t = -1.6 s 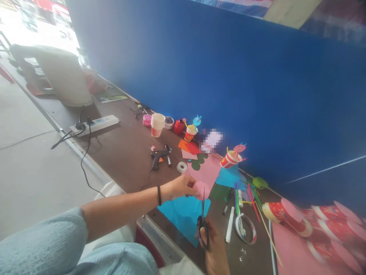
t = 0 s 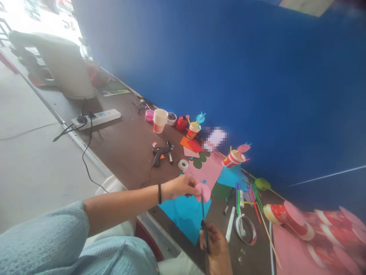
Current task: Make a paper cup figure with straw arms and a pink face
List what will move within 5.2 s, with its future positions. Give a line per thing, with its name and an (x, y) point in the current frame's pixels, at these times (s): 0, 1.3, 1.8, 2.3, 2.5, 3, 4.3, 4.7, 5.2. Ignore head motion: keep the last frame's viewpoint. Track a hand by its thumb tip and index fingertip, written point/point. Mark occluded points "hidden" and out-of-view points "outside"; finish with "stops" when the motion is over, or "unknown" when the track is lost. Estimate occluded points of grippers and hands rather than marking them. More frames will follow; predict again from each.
black-handled scissors: (204, 222) (203, 220) (204, 220) (206, 222) (207, 223) (209, 226) (211, 228) (210, 222) (211, 224)
small pink paper cutout: (202, 192) (202, 196) (204, 198) (205, 199) (205, 200) (204, 201) (203, 203) (205, 195) (205, 197)
left hand: (202, 195)/(199, 197) (205, 196)/(198, 200) (206, 198)/(199, 202) (207, 199)/(200, 202) (206, 200)/(200, 203) (203, 203)/(199, 205) (204, 205)/(199, 205) (211, 193)/(204, 199) (213, 196)/(203, 199)

